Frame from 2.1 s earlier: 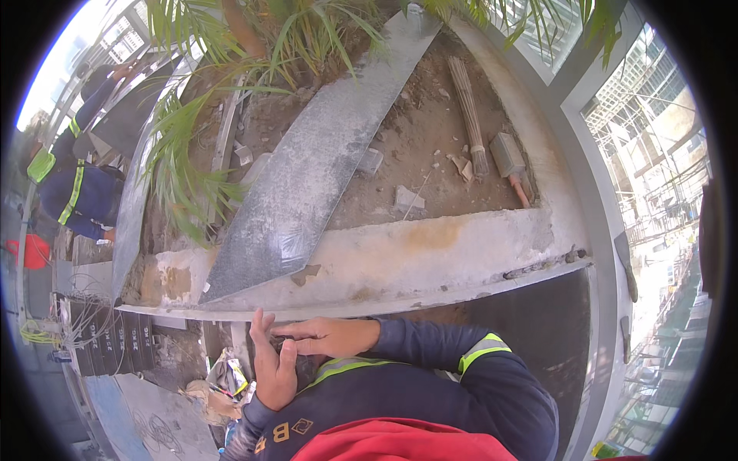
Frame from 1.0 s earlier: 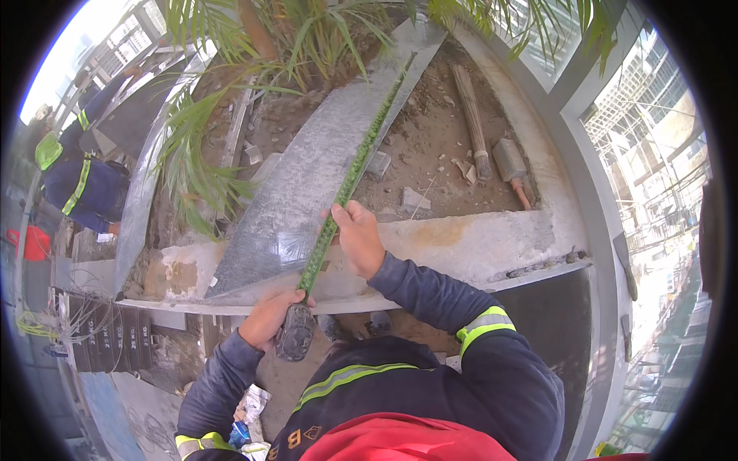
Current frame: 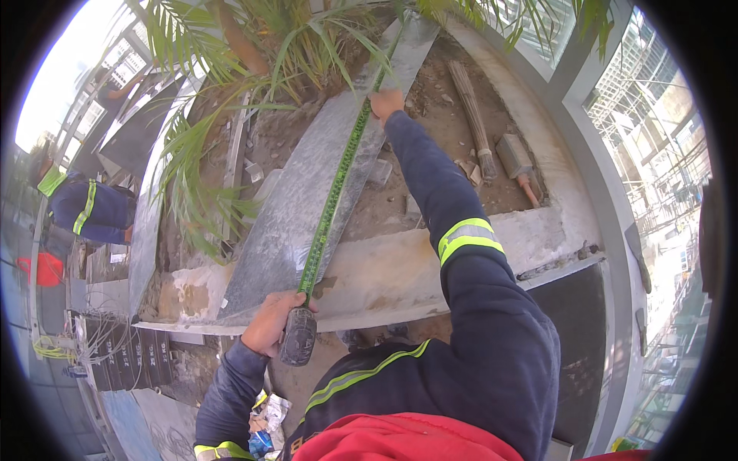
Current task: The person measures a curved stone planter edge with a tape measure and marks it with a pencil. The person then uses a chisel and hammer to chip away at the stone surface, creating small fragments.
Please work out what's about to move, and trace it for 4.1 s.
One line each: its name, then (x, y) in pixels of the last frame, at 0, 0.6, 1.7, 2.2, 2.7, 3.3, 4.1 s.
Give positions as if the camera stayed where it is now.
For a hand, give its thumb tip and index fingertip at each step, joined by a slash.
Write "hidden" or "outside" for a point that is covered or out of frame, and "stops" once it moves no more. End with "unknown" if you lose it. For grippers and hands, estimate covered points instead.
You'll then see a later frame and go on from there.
black tape measure with green blade: (299, 335) (307, 307) (235, 377) (226, 360) (221, 361) (225, 358) (217, 367)
left hand: (300, 296)/(311, 311) (310, 263)/(320, 278) (229, 339)/(240, 353) (217, 330)/(221, 344) (217, 329)/(218, 343) (215, 329)/(215, 341) (205, 335)/(207, 344)
right hand: (370, 93)/(369, 98) (373, 82)/(371, 84) (357, 106)/(362, 103) (332, 124)/(336, 122) (221, 288)/(220, 283) (230, 299)/(231, 294) (359, 227)/(362, 224)

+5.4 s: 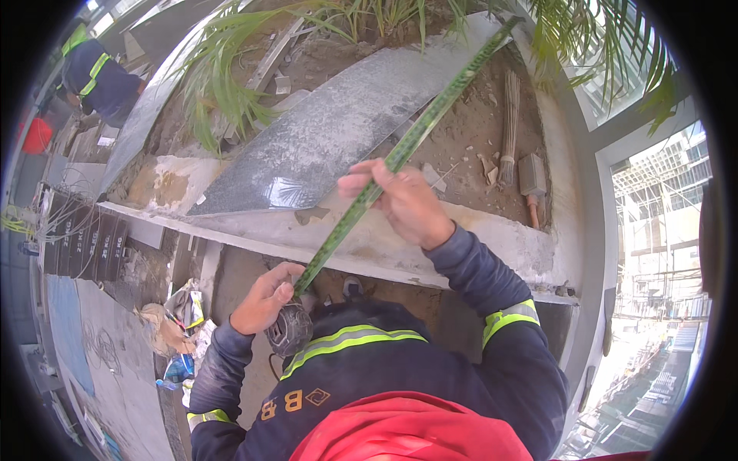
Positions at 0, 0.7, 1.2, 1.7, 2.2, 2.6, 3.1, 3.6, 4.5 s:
black tape measure with green blade: (288, 327) (295, 302) (288, 287) (283, 275) (283, 278) (285, 275) (289, 276) (297, 270) (489, 227)
brown stick broom: (510, 127) (511, 115) (408, 96) (501, 49) (457, 56) (509, 50) (497, 40) (525, 96) (505, 134)
left hand: (290, 288)/(304, 276) (290, 271)/(266, 241) (298, 260)/(264, 224) (298, 268)/(275, 245) (296, 274)/(278, 251) (300, 269)/(278, 246) (300, 273)/(280, 249) (317, 269)/(289, 233) (307, 234)/(298, 220)
right hand: (378, 162)/(352, 172) (503, 144)/(519, 141) (484, 138)/(474, 113) (501, 67)/(502, 62) (505, 89)/(499, 70) (531, 87)/(529, 70) (513, 74)/(514, 60) (526, 135)/(539, 124) (486, 214)/(484, 198)

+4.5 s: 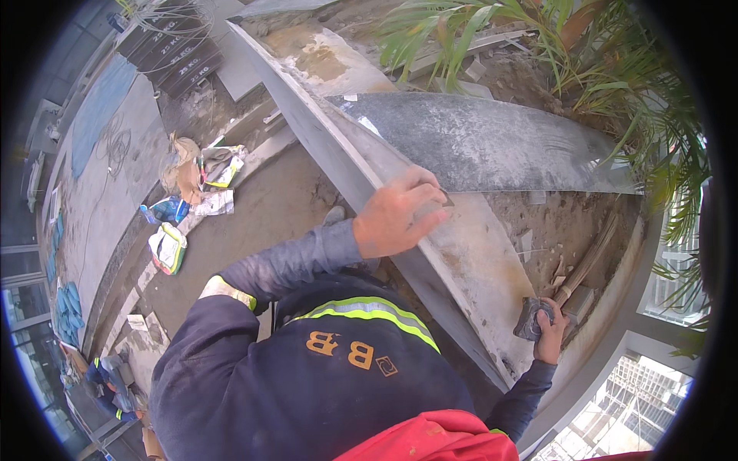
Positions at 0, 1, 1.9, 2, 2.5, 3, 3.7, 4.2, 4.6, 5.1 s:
black tape measure with green blade: (533, 319) (503, 282) (512, 273) (516, 256) (415, 183) (403, 206) (419, 251) (399, 240) (391, 236) (392, 238)
left hand: (438, 218)/(439, 200) (378, 190)/(386, 177) (366, 152)/(382, 137) (396, 170)/(417, 153) (407, 175)/(434, 169) (387, 253)/(415, 175) (415, 290)/(424, 226) (402, 279)/(409, 215) (394, 273)/(400, 210) (392, 275)/(407, 212)
right hand: (540, 309)/(546, 296) (510, 276)/(521, 264) (503, 266)/(529, 257) (506, 242)/(532, 237) (419, 181)/(450, 165) (430, 192)/(426, 170) (456, 228)/(470, 204) (429, 220)/(433, 198) (420, 215)/(423, 195) (427, 221)/(433, 200)

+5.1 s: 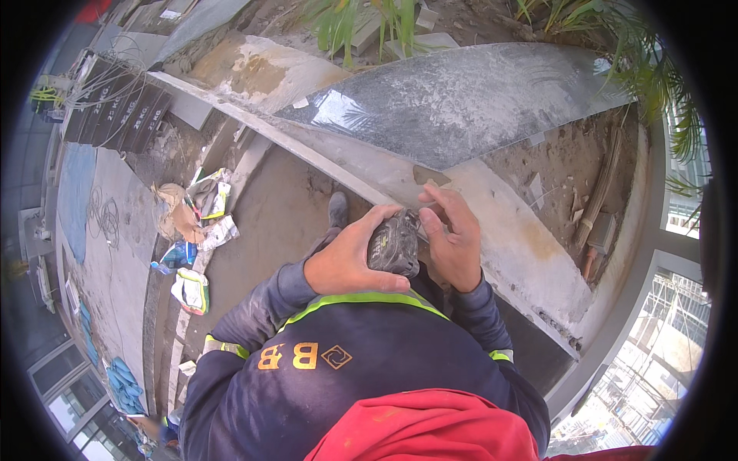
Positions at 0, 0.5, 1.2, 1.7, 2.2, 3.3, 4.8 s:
black tape measure with green blade: (394, 245) (400, 235) (366, 220) (340, 255) (334, 271) (298, 248) (255, 319)
left hand: (406, 289)/(402, 211) (415, 281)/(402, 190) (349, 172)/(370, 160) (363, 233)/(377, 220) (360, 262)/(350, 249) (322, 201)/(317, 213) (245, 290)/(262, 295)
right hand: (426, 214)/(426, 189) (415, 216)/(410, 190) (381, 225)/(377, 162) (376, 255)/(359, 208) (365, 261)/(353, 222) (477, 128)/(459, 124) (290, 209)/(287, 196)

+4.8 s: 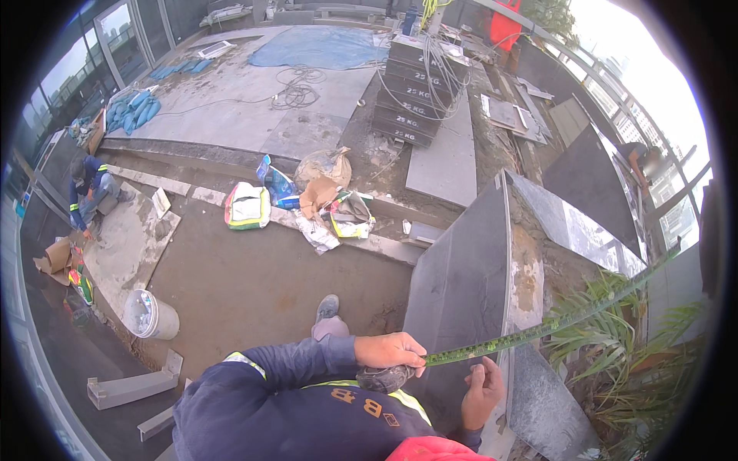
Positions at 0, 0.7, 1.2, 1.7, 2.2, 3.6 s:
black tape measure with green blade: (385, 376) (213, 208) (219, 148) (249, 113) (231, 121) (236, 99)
left hand: (421, 365)/(415, 377) (208, 186)/(218, 190) (215, 133)/(222, 134) (256, 100)/(259, 103) (240, 110)/(244, 111) (240, 91)/(244, 91)
right hand: (478, 369)/(480, 361) (321, 68)/(317, 57) (315, 76)/(320, 66) (299, 113)/(303, 100) (264, 112)/(271, 102) (259, 90)/(264, 83)

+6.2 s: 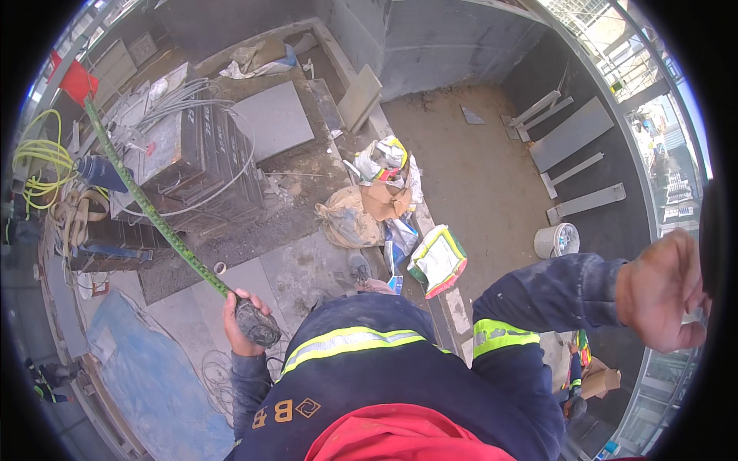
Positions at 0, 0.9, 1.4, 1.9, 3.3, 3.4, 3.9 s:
black tape measure with green blade: (256, 324) (332, 230) (422, 177) (520, 119) (482, 22) (477, 13) (453, 3)
left hand: (227, 293)/(243, 295) (320, 197)/(328, 206) (423, 152)/(428, 160) (520, 100)/(523, 109) outside stops

